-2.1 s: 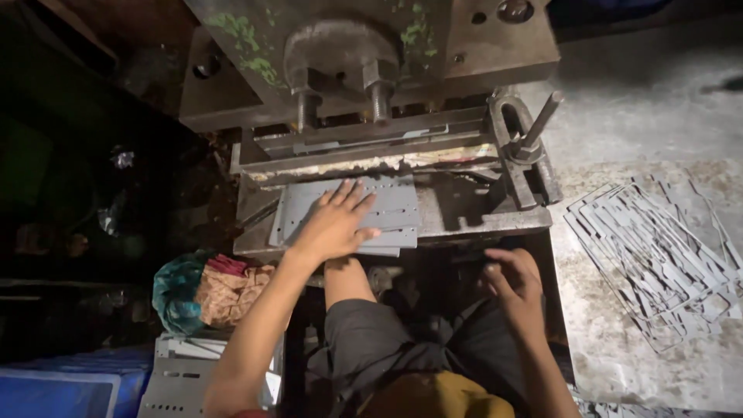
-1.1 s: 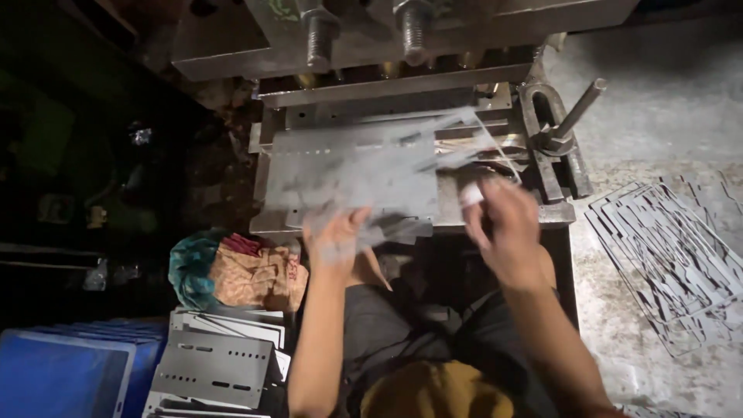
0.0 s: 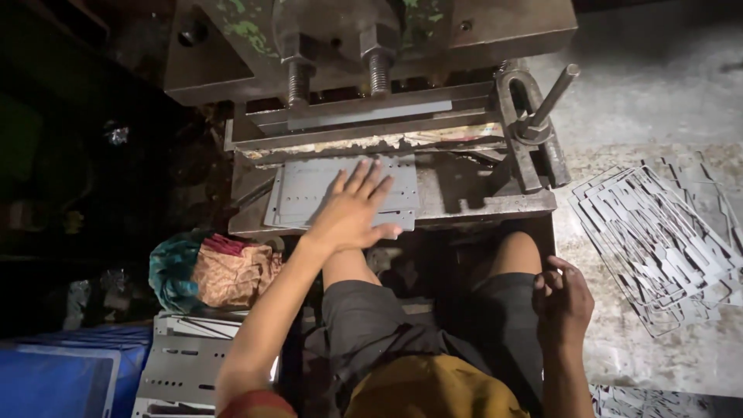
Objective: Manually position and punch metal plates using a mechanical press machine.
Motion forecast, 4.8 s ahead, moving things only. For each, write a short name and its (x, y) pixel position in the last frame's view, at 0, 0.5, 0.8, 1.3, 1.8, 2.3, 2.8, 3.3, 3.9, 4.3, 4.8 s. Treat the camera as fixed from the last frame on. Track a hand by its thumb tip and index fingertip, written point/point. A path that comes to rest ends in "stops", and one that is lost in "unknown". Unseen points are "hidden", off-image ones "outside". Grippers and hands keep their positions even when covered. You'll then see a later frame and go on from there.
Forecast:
gray perforated metal plate: (371, 113) (371, 113) (371, 113) (371, 113) (397, 186) (463, 275) (385, 253) (335, 135) (378, 105) (378, 105) (373, 112)
gray perforated metal plate: (346, 192) (324, 198) (306, 203) (269, 188) (355, 123) (375, 103) (375, 103) (387, 169) (421, 281) (421, 279) (336, 199)
left hand: (396, 231)/(391, 174) (351, 209)/(362, 184) (350, 218)/(344, 200) (281, 221)/(281, 214) (335, 144)/(342, 142) (435, 237)/(465, 240) (350, 263)/(364, 233) (308, 179)/(314, 154) (413, 180)/(424, 197) (381, 258)/(411, 241) (300, 224)/(295, 194)
right hand: (575, 269)/(554, 261) (524, 264)/(505, 258) (506, 273)/(491, 265) (457, 221)/(449, 218) (458, 208)/(454, 238) (529, 259)/(513, 242) (456, 189)/(443, 187) (455, 177)/(445, 201) (494, 277)/(477, 287) (466, 223)/(461, 235) (428, 118)/(420, 138)

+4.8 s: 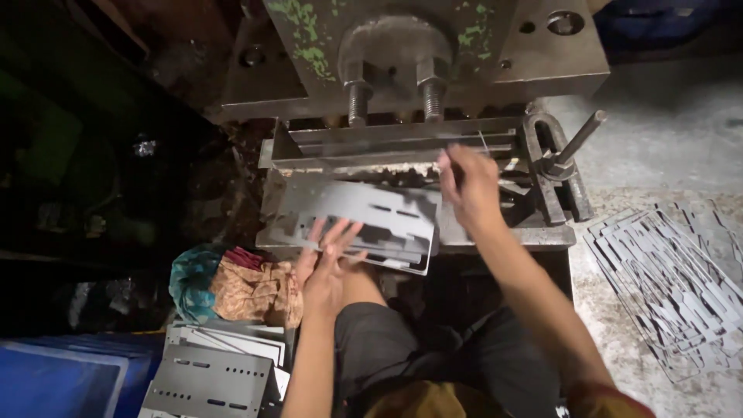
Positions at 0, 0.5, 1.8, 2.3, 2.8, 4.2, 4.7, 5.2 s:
gray perforated metal plate: (406, 145) (677, 279) hidden hidden hidden hidden hidden hidden
gray perforated metal plate: (366, 223) (409, 137) (540, 232) (667, 288) hidden hidden hidden hidden
gray perforated metal plate: hidden (379, 219) (379, 219) (379, 219) (372, 216) (427, 283) (427, 147) (418, 135)
gray perforated metal plate: hidden hidden hidden hidden hidden (476, 285) (529, 304) (515, 308)
left hand: (331, 244)/(326, 216) (405, 159)/(413, 158) (381, 207)/(384, 202) (394, 263)/(398, 195) (347, 236)/(362, 213) (390, 270)/(393, 274) (389, 156)/(392, 163) (394, 144)/(409, 159)
right hand: (459, 154)/(450, 171) (700, 338)/(681, 348) (645, 308)/(626, 309) (573, 321)/(559, 310) (483, 294)/(473, 288) (487, 289)/(482, 278) (542, 313)/(539, 305) (524, 308)/(524, 291)

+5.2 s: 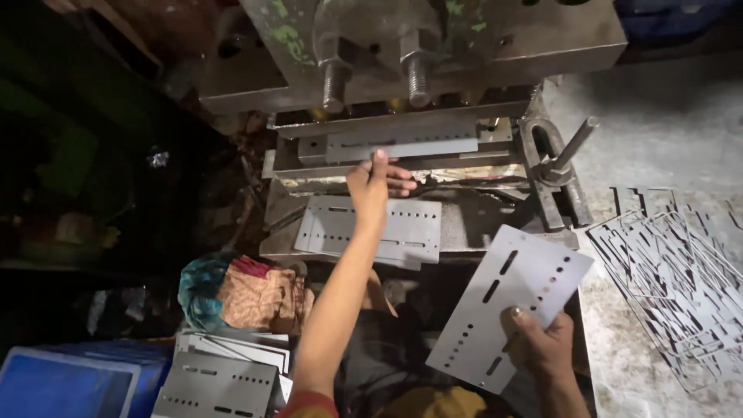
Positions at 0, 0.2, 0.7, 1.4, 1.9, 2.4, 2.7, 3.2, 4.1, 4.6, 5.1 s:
gray perforated metal plate: (402, 139) (392, 143) (392, 143) (413, 216) (438, 303) (387, 259) (374, 145) (394, 140) (419, 253) (673, 244) hidden
gray perforated metal plate: (509, 308) (487, 302) (413, 286) (364, 187) (398, 144) (398, 144) (409, 187) (432, 298) (391, 135) (399, 139) (399, 139)
gray perforated metal plate: hidden hidden hidden hidden hidden hidden hidden (366, 222) (366, 222) (366, 222) (354, 201)
left hand: (380, 148)/(397, 162) (426, 218)/(436, 230) (376, 294)/(383, 283) (354, 224)/(360, 213) (426, 212)/(440, 232) (343, 257)/(355, 236) (333, 177)/(349, 167) (421, 233)/(441, 245) (362, 155)/(377, 155) (383, 260)/(392, 191) (333, 224)/(343, 201)
right hand: (517, 307)/(517, 290) (505, 298)/(500, 287) (487, 268)/(467, 255) (485, 222)/(474, 243) (511, 281)/(495, 291) (447, 151)/(431, 155) (478, 201)/(468, 233) (507, 281)/(491, 289) (494, 276)/(498, 273) (720, 337)/(690, 324) (473, 274)/(466, 263)

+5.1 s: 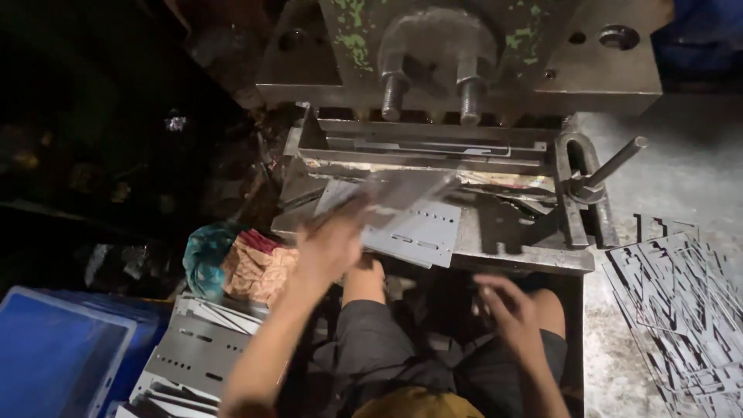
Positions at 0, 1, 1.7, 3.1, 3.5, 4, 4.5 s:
gray perforated metal plate: (381, 203) (426, 137) (426, 137) (470, 311) (434, 310) (346, 263) (412, 138)
gray perforated metal plate: (401, 230) (401, 230) (350, 205) (425, 139) (425, 139) (420, 151) (431, 309)
left hand: (355, 223)/(367, 201) (415, 213)/(418, 178) (348, 246)/(352, 236) (465, 245)/(487, 264) (407, 308)/(433, 282) (326, 280)/(326, 244) (395, 148)/(414, 158)
right hand: (486, 289)/(479, 277) (686, 359)/(681, 342) (489, 280)/(482, 269) (541, 307)/(523, 300) (513, 266)/(502, 271) (468, 160)/(462, 170) (499, 324)/(490, 310)

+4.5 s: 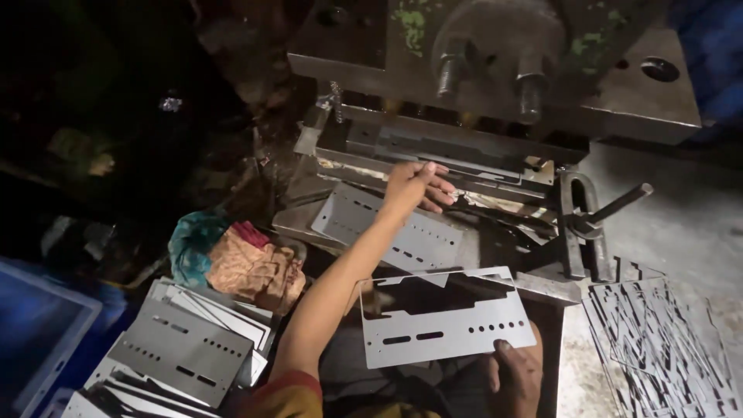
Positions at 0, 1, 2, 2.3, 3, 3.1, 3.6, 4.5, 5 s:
gray perforated metal plate: (448, 153) (459, 181) (659, 360) hidden hidden hidden hidden hidden hidden
gray perforated metal plate: (446, 317) (402, 313) (449, 159) (449, 159) (453, 164) (461, 187) (655, 372) (653, 349) hidden
gray perforated metal plate: (392, 230) (392, 230) (392, 230) (392, 230) (372, 223) (394, 196) (448, 159) stops
gray perforated metal plate: hidden hidden hidden hidden hidden (390, 241) (390, 241) (390, 231) (362, 228)
left hand: (431, 160)/(444, 172) (355, 305)/(375, 286) (387, 270)/(413, 213) (391, 261)/(415, 211) (353, 238)/(355, 238) (376, 213)/(379, 220) (437, 234)/(448, 197) (366, 247)/(373, 236) (345, 243)/(344, 238)
right hand: (506, 343)/(498, 329) (489, 183)/(472, 189) (693, 411)/(679, 406) (548, 373)/(543, 361) (499, 182)/(478, 185) (510, 200)/(492, 215) (643, 413)/(657, 410) (499, 286)/(464, 288) (495, 184)/(473, 188)

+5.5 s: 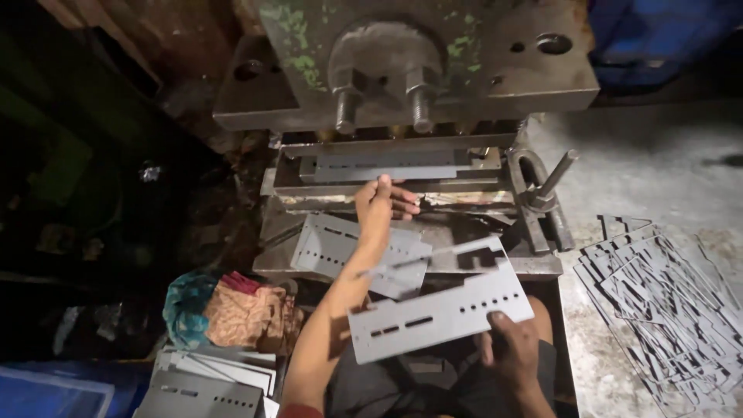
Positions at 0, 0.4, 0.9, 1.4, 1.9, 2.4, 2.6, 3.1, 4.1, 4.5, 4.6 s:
gray perforated metal plate: (439, 302) (443, 311) (425, 306) (402, 155) (412, 160) (409, 163) (438, 219) (669, 272) hidden hidden hidden
gray perforated metal plate: (387, 165) (414, 148) (407, 156) (430, 250) (444, 313) (363, 233) (398, 146) (399, 163) (446, 252) (674, 288) (674, 288)
gray perforated metal plate: (362, 253) (362, 253) (362, 253) (362, 253) (362, 253) (362, 253) (362, 253) (362, 253) (388, 167) (409, 149) (409, 149)
left hand: (384, 172)/(404, 183) (421, 166)/(438, 182) (389, 295)/(409, 275) (377, 172)/(395, 170) (426, 272)/(450, 273) (342, 246)/(345, 222) (375, 172)/(385, 161) (390, 257)/(400, 204) (354, 194)/(363, 185) (397, 229)/(402, 197) (378, 276)/(394, 211)
right hand: (497, 309)/(485, 327) (509, 323)/(495, 340) (448, 216)/(440, 227) (496, 257)/(480, 277) (506, 297)/(488, 309) (461, 171)/(449, 180) (504, 248)/(502, 264) (702, 374)/(692, 360) (513, 285)/(519, 300) outside/(730, 369) (707, 361)/(681, 354)

